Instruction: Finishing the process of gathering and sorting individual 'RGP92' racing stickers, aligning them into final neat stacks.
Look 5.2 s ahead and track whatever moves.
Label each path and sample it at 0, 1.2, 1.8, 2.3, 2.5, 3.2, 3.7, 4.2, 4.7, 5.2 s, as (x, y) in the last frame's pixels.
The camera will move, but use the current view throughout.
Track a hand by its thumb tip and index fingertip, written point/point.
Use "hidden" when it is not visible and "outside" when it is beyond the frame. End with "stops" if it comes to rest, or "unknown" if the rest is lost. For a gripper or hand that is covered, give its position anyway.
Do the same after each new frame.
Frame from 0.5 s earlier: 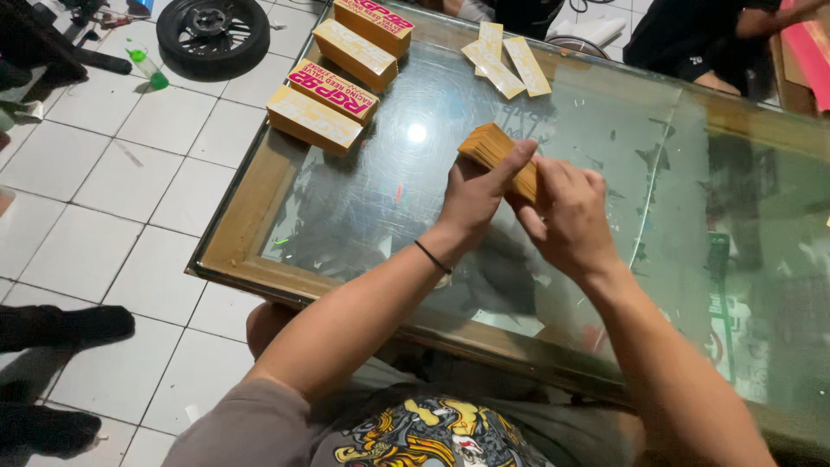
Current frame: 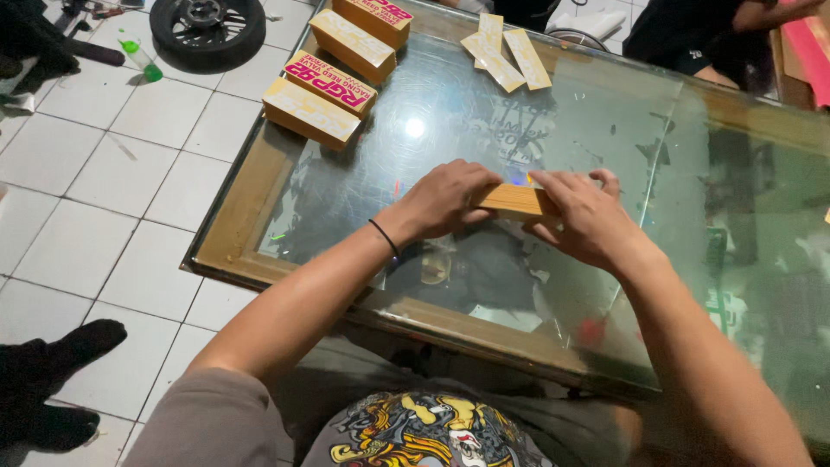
stack of yellow-backed white stickers: (516, 201) (529, 204) (515, 208) (429, 219) (354, 202) (255, 160) (267, 158) (258, 154) (262, 155) (270, 146)
left hand: (494, 223)/(502, 189) (511, 231)/(506, 200) (505, 219)/(505, 199) (420, 223)/(440, 209) (343, 219)/(359, 185) (246, 118)/(247, 142) (244, 117)/(248, 131) (229, 141)/(237, 145) (232, 176)/(237, 132) (241, 166)/(251, 124)
right hand: (530, 233)/(535, 183) (547, 235)/(605, 191) (521, 243)/(527, 176) (431, 258)/(462, 235) (365, 239)/(396, 214) (256, 199)/(296, 172) (293, 197)/(310, 161) (282, 191)/(303, 163) (298, 198)/(317, 160) (311, 194)/(313, 134)

